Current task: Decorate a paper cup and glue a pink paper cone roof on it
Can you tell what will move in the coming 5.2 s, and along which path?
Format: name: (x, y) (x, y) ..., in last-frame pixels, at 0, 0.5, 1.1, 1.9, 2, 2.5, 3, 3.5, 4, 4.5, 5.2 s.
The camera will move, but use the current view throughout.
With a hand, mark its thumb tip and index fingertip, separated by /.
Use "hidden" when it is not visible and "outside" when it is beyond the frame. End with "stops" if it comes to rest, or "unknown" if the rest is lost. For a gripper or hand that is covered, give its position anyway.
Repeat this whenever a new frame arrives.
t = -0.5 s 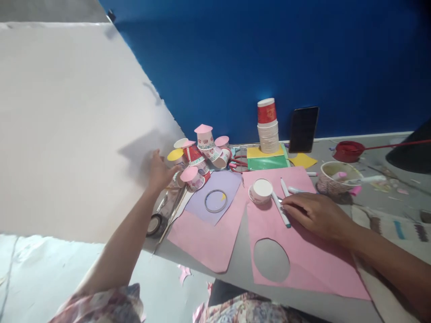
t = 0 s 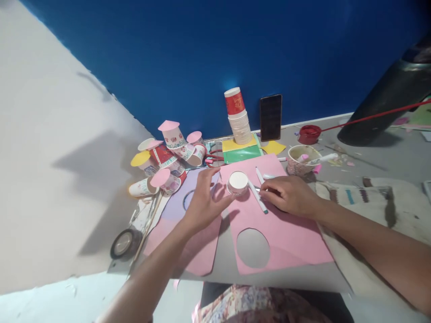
small decorated white paper cup: (238, 184) (243, 194) (244, 190) (244, 190) (244, 190) (244, 190) (244, 190) (244, 190) (244, 190) (244, 190) (235, 178)
white marker with teal end: (258, 197) (258, 180) (261, 180) (261, 177) (260, 177) (257, 179) (257, 178) (259, 179) (264, 173) (260, 169) (261, 170)
left hand: (232, 195)/(222, 171) (253, 201)/(245, 183) (227, 183)/(228, 175) (231, 183)/(232, 179) (231, 183)/(233, 180) (226, 179)/(230, 179) (226, 179)/(231, 182) (226, 179)/(231, 182) (244, 209)/(238, 173) (249, 209)/(235, 171) (242, 190)/(224, 161)
right hand: (261, 192)/(261, 197) (259, 198)/(264, 201) (269, 175)/(269, 182) (275, 169)/(269, 186) (275, 174)/(267, 192) (270, 177)/(267, 194) (268, 179)/(267, 197) (264, 194)/(267, 199) (267, 190)/(270, 190) (268, 185)/(270, 181) (269, 187)/(271, 183)

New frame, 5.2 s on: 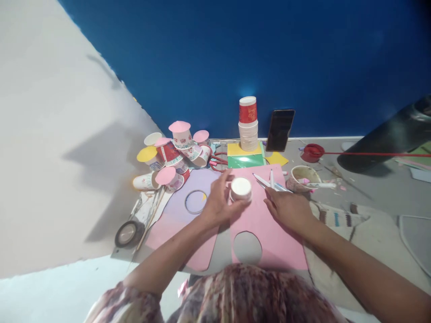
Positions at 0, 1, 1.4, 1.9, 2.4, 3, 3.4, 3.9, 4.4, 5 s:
small decorated white paper cup: (240, 190) (207, 174) stops
metal ring: (196, 202) (200, 203) (219, 211) (274, 229) (273, 229) (272, 243) (247, 230) (244, 226) (243, 227) (239, 228)
white marker with teal end: (263, 182) (264, 182) (263, 181) (267, 184) (260, 187) (256, 191) (250, 199) (251, 202) (251, 201) (264, 199)
left hand: (244, 201)/(231, 170) (205, 209)/(197, 188) (225, 220)/(214, 192) (275, 258)/(277, 213) (263, 245)/(262, 220) (276, 264)/(272, 227) (254, 248)/(243, 212) (244, 240)/(233, 212) (234, 252)/(238, 242) (233, 254)/(235, 244)
right hand: (268, 199)/(269, 194) (268, 200)/(271, 197) (272, 195)/(268, 191) (278, 194)/(267, 189) (271, 197)/(262, 193) (269, 201)/(259, 189) (265, 209)/(255, 202) (264, 210)/(254, 204) (265, 209)/(256, 203) (266, 208)/(271, 211)

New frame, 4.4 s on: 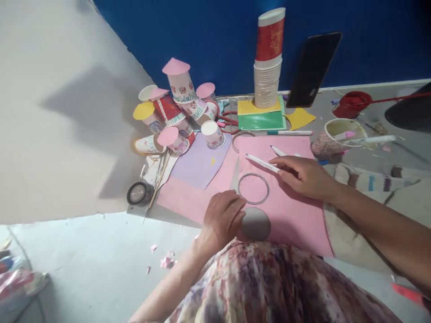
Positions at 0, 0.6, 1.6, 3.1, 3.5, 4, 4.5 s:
white marker with teal end: (263, 163) (279, 161) (269, 179) stops
right hand: (280, 171)/(268, 165) (281, 170)/(285, 174) (265, 181)/(268, 179) stops

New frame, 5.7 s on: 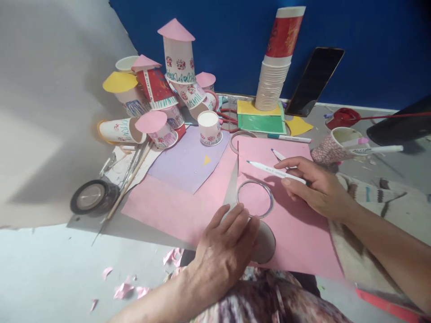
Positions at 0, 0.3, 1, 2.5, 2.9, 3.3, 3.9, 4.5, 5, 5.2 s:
metal ring: (255, 198) (255, 198) (255, 198) (255, 198) (255, 198) (255, 198) (255, 198) (238, 183) (215, 173) (215, 173)
white marker with teal end: (277, 172) (278, 183) (269, 192) (267, 194) (260, 184) (273, 185) (286, 158) (291, 162) (301, 154) (304, 150)
left hand: (253, 237)/(259, 221) (253, 237)/(257, 221) (250, 235)/(255, 221) (255, 236)/(255, 223) (253, 234)/(255, 225) (251, 233)/(255, 224) (252, 226)/(249, 226) (242, 194)/(239, 162) (253, 189)/(236, 165) (266, 190)/(252, 187)
right hand: (282, 179)/(275, 173) (280, 183)/(278, 185) (267, 192)/(264, 196) (265, 193)/(269, 201) (257, 182)/(258, 187) (271, 185)/(268, 189) (283, 159)/(279, 166) (311, 171)/(293, 161) (315, 167)/(305, 152) (317, 164)/(306, 150)

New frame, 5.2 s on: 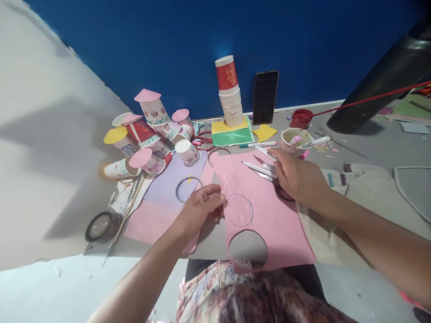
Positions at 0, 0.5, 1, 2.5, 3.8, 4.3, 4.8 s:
white marker with teal end: (267, 154) (269, 160) (276, 161) hidden hidden hidden hidden
pink paper sheet with round hole: (259, 210) (249, 212) (251, 213) (196, 173) (172, 154) (174, 161) (176, 166)
black-handled scissors: (277, 184) (277, 184) (267, 188) (279, 154) (258, 193) stops
left hand: (229, 195)/(223, 195) (206, 183)/(206, 196) (224, 198)/(213, 205) (156, 177)/(155, 173) (183, 168)/(221, 178) unknown
right hand: (276, 164)/(269, 153) (279, 167)/(272, 164) (273, 188)/(283, 193) (274, 173)/(267, 168) (264, 218)/(263, 216) (267, 208)/(263, 212) (262, 210)/(264, 212)

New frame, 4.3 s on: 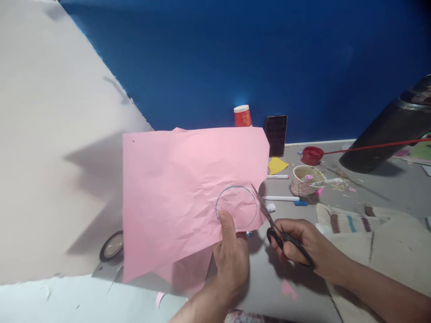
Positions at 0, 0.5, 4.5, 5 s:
right hand: (284, 250)/(278, 252) (279, 251)/(280, 254) (279, 260)/(284, 259) (276, 264)/(285, 260)

